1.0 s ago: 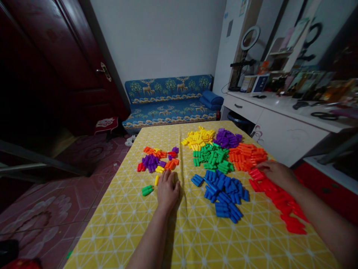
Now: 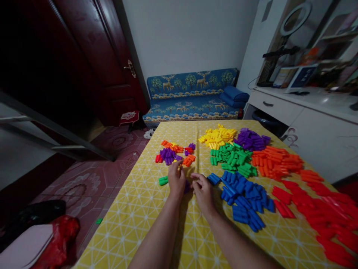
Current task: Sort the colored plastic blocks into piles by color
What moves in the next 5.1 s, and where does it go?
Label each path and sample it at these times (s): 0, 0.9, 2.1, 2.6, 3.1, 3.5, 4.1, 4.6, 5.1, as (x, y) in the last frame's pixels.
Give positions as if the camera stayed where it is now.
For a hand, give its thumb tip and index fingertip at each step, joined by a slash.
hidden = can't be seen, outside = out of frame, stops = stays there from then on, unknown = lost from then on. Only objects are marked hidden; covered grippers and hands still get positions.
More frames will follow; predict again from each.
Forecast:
orange block: (187, 162) hidden (237, 159) (259, 160) hidden hidden hidden hidden hidden
orange block: (191, 158) (188, 165) hidden (186, 182) (199, 188) (204, 183) hidden hidden hidden
purple block: (189, 150) (184, 157) (187, 160) stops
left hand: (181, 168)/(184, 162) (186, 166)/(190, 160) (195, 177)/(196, 174) (173, 167)/(186, 164) (183, 171)/(198, 167) (207, 185)/(210, 177) (198, 177)/(198, 173) (184, 175)/(188, 171) (186, 165)/(187, 155)

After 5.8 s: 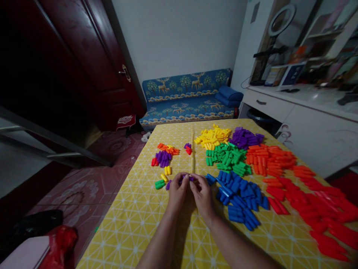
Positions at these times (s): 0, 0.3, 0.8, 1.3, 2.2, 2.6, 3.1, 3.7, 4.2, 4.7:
purple block: (191, 179) (192, 180) (215, 161) (230, 141) hidden hidden hidden hidden hidden hidden
purple block: (168, 185) (168, 185) (168, 185) (168, 185) (168, 185) (174, 183) (180, 181) (187, 178) (191, 166) (198, 134)
left hand: (188, 175)/(190, 176) (188, 175)/(193, 178) (186, 175)/(189, 173) (190, 174)/(190, 173) (195, 178)/(196, 185) (179, 178)/(182, 174) (182, 181)/(185, 176) (185, 175)/(184, 169) (180, 171)/(184, 171) (182, 171)/(185, 171)
right hand: (192, 180)/(191, 174) (192, 182)/(191, 178) (217, 162)/(217, 158) (227, 145)/(230, 139) (233, 139)/(240, 132) (193, 176)/(192, 170) (192, 181)/(189, 178) (189, 180)/(189, 174) (196, 163)/(195, 162) (190, 172)/(190, 166)

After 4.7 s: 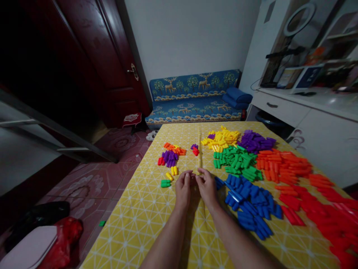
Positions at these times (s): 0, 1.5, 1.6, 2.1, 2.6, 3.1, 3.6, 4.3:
red block: (161, 161) (161, 161) (161, 161) (161, 161) (165, 162) (171, 164) (176, 165) (176, 165)
yellow block: (176, 147) hidden (180, 148) (190, 164) stops
bunch of purple blocks: (170, 158) (170, 158) (175, 161) (175, 164) (175, 168) (177, 168) (191, 176) (196, 177)
bunch of orange blocks: hidden hidden hidden (184, 171) (195, 168) stops
left hand: (190, 172)/(193, 172) (183, 149)/(179, 145) (184, 151)/(181, 147) (186, 163)/(188, 160) (173, 164)/(170, 160) (177, 167)/(176, 163) (188, 176)/(192, 173) (187, 176)/(190, 174)
right hand: (197, 174)/(198, 167) (198, 173)/(197, 168) (198, 173)/(197, 168) (197, 173)/(196, 168) (196, 173)/(195, 171) (193, 176)/(193, 169) (191, 177)/(190, 171) (191, 177)/(194, 175)

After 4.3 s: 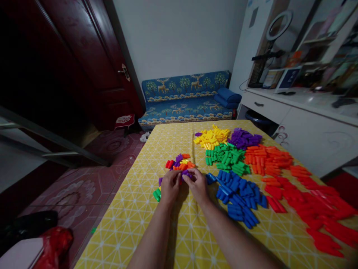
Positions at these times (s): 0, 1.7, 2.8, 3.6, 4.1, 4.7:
bunch of orange blocks: (187, 166) (187, 166) (181, 174) (195, 166) (253, 152) hidden
left hand: (180, 174)/(183, 172) (180, 175)/(184, 173) (177, 180)/(179, 167) stops

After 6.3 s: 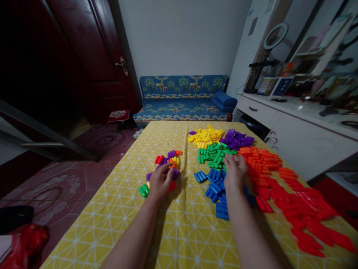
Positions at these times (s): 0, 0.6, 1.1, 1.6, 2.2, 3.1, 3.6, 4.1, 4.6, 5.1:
yellow block: (175, 161) hidden hidden (177, 171) (195, 143) hidden hidden hidden hidden hidden
orange block: (178, 152) (178, 152) (178, 152) (178, 152) (178, 152) (223, 151) hidden hidden hidden hidden
orange block: hidden hidden hidden (165, 168) (165, 168) (165, 168) (165, 168) (169, 170) (176, 177) (176, 179)
left hand: (172, 169)/(173, 165) (174, 167)/(179, 156) (170, 161)/(176, 156) (176, 178)/(177, 165) (177, 174)/(179, 173) (176, 177)/(180, 176) (168, 173)/(167, 161) (168, 172)/(169, 165) (171, 172)/(173, 169) (172, 171)/(176, 171)

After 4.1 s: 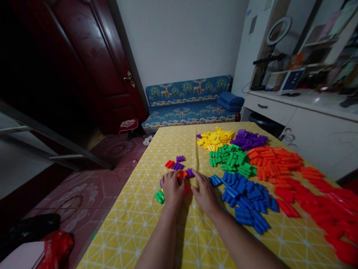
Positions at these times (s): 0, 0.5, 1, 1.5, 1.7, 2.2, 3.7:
red block: (186, 189) (186, 189) (186, 189) (186, 189) (186, 189) (186, 189) (192, 178)
orange block: (182, 175) (190, 182) (191, 184) (198, 176) (205, 171) (263, 165) hidden
left hand: (182, 177)/(182, 171) (185, 177)/(187, 174) (186, 176)/(190, 176) (182, 174)/(188, 176) (183, 174)/(188, 177) (183, 174)/(188, 177) (192, 181)/(191, 173)
right hand: (195, 186)/(191, 170) (197, 188)/(187, 173) (196, 191)/(188, 178) (196, 180)/(197, 172) (203, 174)/(206, 167) (259, 162)/(275, 159) (196, 181)/(193, 178)

